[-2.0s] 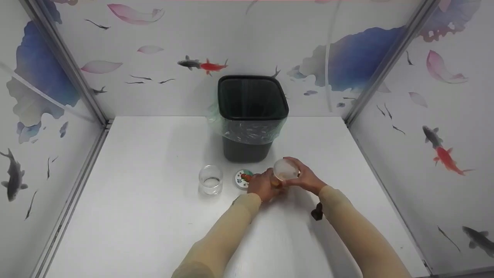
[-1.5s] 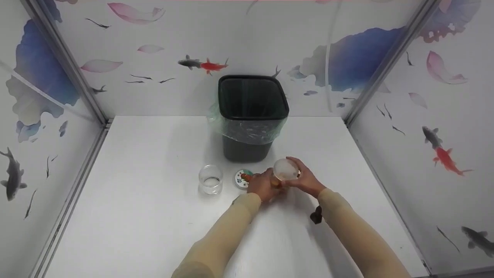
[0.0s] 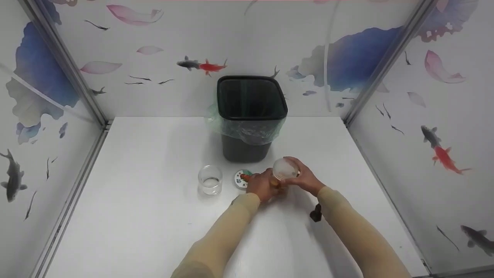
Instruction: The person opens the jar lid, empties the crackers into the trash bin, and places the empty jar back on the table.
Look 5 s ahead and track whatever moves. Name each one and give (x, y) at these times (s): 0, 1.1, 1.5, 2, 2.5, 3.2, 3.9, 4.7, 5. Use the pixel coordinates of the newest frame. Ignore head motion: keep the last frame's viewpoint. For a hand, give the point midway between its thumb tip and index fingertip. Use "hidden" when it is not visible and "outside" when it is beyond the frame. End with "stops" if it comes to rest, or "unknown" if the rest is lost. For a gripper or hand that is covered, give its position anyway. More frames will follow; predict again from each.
translucent round jar lid: (286, 168) (313, 166) (309, 174) (306, 180) stops
right hand: (286, 169) (315, 166) (311, 174) (308, 180) (308, 181) (309, 181) (321, 170) (304, 126) (293, 118)

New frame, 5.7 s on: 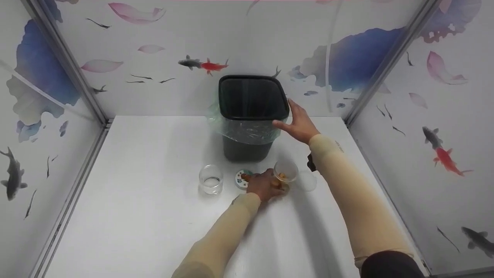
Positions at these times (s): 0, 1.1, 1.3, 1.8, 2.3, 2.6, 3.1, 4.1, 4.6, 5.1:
clear plastic jar: (283, 176) (283, 176) (283, 176) (285, 176) (273, 175) (257, 162) (224, 111) (219, 91) stops
yellow crackers: (281, 180) (280, 180) (280, 181) (280, 183) (269, 182) (253, 170) (219, 120) (212, 94) (215, 91) (217, 88)
left hand: (283, 183) (283, 182) (283, 180) (285, 181) (275, 180) (261, 170) (228, 120) (218, 92) stops

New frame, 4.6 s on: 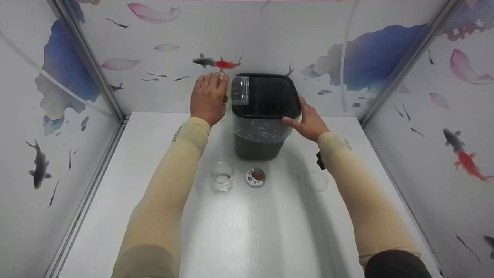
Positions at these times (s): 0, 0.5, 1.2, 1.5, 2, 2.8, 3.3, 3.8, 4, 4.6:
clear plastic jar: (229, 90) (233, 90) (238, 90) (239, 89) (242, 89) (236, 87) (235, 85) (236, 93) (238, 97) (261, 124)
yellow crackers: (227, 89) (230, 86) (241, 101) (243, 104) hidden hidden hidden hidden hidden hidden
left hand: (229, 89) (232, 90) (236, 89) (238, 88) (241, 87) (232, 87) (233, 89) (236, 98) (239, 102) (262, 128)

